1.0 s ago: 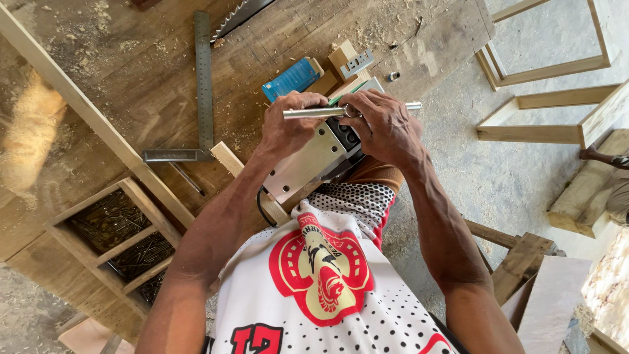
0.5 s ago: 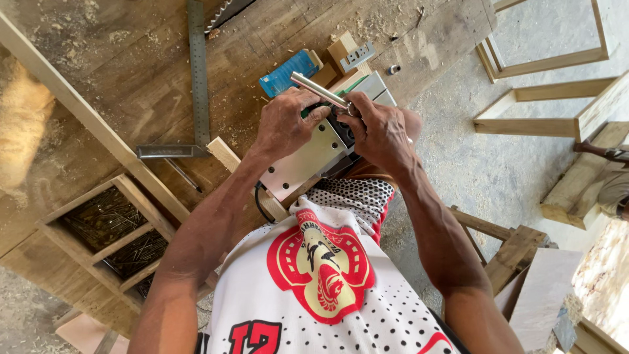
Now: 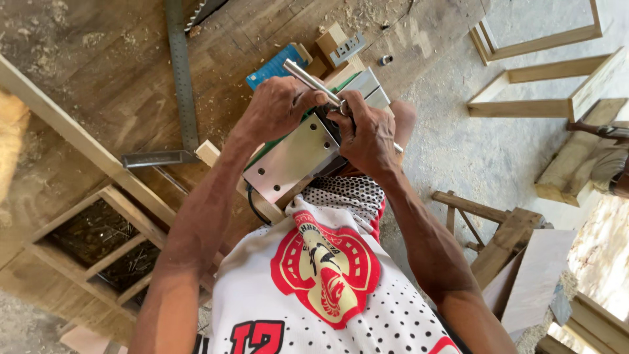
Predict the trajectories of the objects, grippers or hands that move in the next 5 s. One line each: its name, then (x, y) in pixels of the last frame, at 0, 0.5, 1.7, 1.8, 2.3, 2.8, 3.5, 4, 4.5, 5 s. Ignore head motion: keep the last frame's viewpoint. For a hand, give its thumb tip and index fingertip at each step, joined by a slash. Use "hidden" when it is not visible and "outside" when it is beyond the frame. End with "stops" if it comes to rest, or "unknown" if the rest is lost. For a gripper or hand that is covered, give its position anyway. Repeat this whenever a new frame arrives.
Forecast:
silver T-handle socket wrench: (342, 105) (342, 100) (362, 128) (362, 129) (363, 122) (365, 121) (360, 123) (353, 113) stops
left hand: (325, 95)/(319, 95) (326, 90)/(319, 94) (321, 107)/(317, 92) (320, 106)/(317, 92) (328, 124)/(317, 90) (335, 110)/(316, 81) (323, 107)/(315, 90) (321, 113)/(319, 93) (329, 116)/(315, 90) (327, 113)/(314, 98)
right hand: (332, 111)/(340, 99) (330, 107)/(342, 98) (353, 133)/(353, 125) (354, 132)/(354, 126) (349, 129)/(356, 118) (351, 126)/(360, 116) (349, 128)/(351, 120) (343, 116)/(347, 107) (337, 120)/(349, 109) (341, 121)/(348, 108)

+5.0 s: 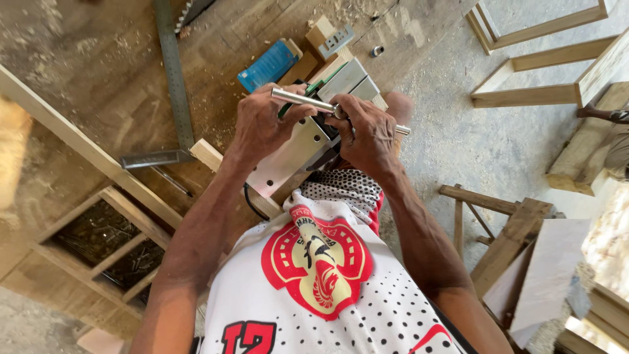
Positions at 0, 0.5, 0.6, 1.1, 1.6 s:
silver T-handle socket wrench: (340, 111) (442, 47) (440, 53) (422, 49) (444, 57)
left hand: (315, 111)/(302, 97) (337, 158)/(333, 132) (341, 164)/(341, 142) (345, 163)/(356, 141) (344, 163)/(353, 144)
right hand: (329, 118)/(336, 104) (433, 42)/(426, 46) (437, 40)/(427, 48) (428, 39)/(432, 33) (366, 133)/(359, 127)

